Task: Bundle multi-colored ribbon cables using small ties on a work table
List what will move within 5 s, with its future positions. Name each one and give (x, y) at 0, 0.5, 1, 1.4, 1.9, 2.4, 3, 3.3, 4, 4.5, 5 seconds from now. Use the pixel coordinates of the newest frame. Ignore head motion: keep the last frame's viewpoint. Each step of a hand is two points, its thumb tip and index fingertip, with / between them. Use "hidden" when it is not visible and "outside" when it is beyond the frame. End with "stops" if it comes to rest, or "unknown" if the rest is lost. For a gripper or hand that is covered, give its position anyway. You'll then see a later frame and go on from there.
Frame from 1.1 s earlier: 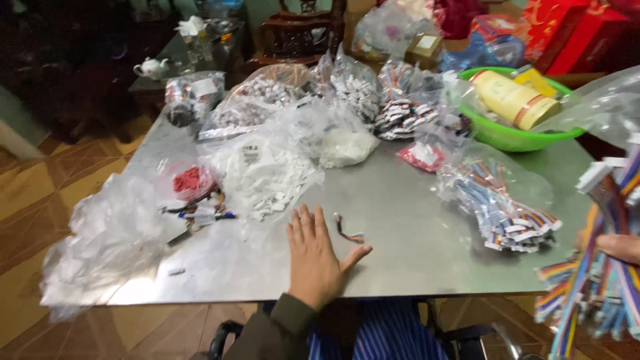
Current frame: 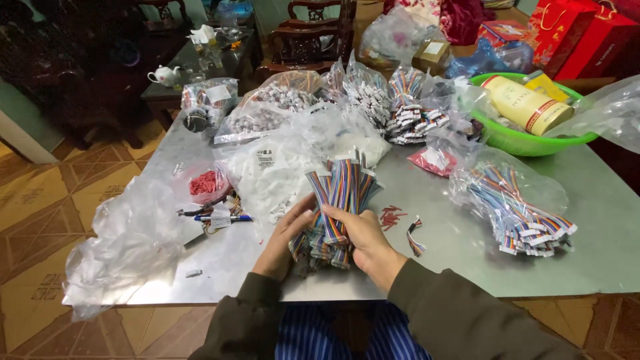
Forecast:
bundle of multi-colored ribbon cables: (337, 215) (331, 219) (325, 214) (326, 212) (319, 219) (315, 214) (323, 220) stops
clear bag of ribbon cables: (510, 205) (510, 205) (522, 205) (569, 207) (568, 201) stops
short wire piece with white connector: (413, 237) (413, 237) (413, 237) (413, 237) (415, 225) (453, 210) (447, 223) (441, 227) (436, 196) (398, 195) (404, 196)
left hand: (308, 211)/(309, 190) (340, 209)/(323, 192) (336, 236)/(309, 188) (340, 235)/(309, 187) (358, 251)/(358, 208) (338, 242)/(349, 227) (311, 222)/(320, 210) (212, 195)/(207, 194) (211, 185)/(204, 191) (204, 180)/(203, 184) (198, 177)/(199, 173)
right hand: (312, 204)/(336, 218) (330, 234)/(326, 228) (461, 210)/(457, 187) (526, 206)/(517, 178) (404, 234)/(422, 223) (455, 214)/(448, 202) (443, 229)/(440, 217) (441, 235)/(434, 219) (435, 202)/(424, 200) (390, 192)/(378, 195) (397, 191)/(383, 197)

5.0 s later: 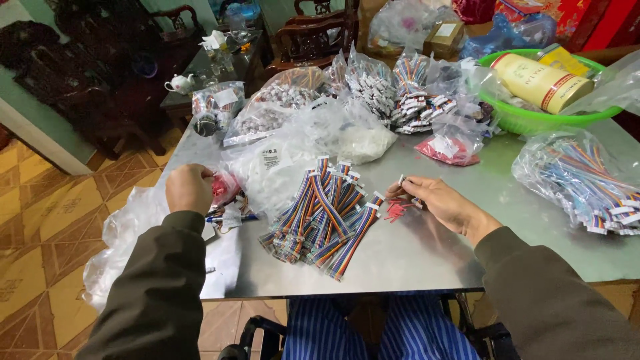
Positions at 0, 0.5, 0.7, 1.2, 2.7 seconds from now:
bundle of multi-colored ribbon cables: (322, 218) (322, 218) (322, 218) (322, 218) (315, 202)
short wire piece with white connector: (406, 188) (407, 187) (408, 187) (414, 186) (434, 186)
pinch of small red ties: hidden (205, 176) (218, 166) (397, 206) (404, 213)
left hand: (209, 179)/(210, 176) (209, 177)/(202, 174) (220, 169)/(216, 165) (395, 212)/(397, 207) (343, 231)/(342, 191)
right hand: (400, 183)/(386, 190) (401, 181)/(387, 188) (404, 179)/(390, 188) (410, 177)/(393, 182) (436, 177)/(418, 176)

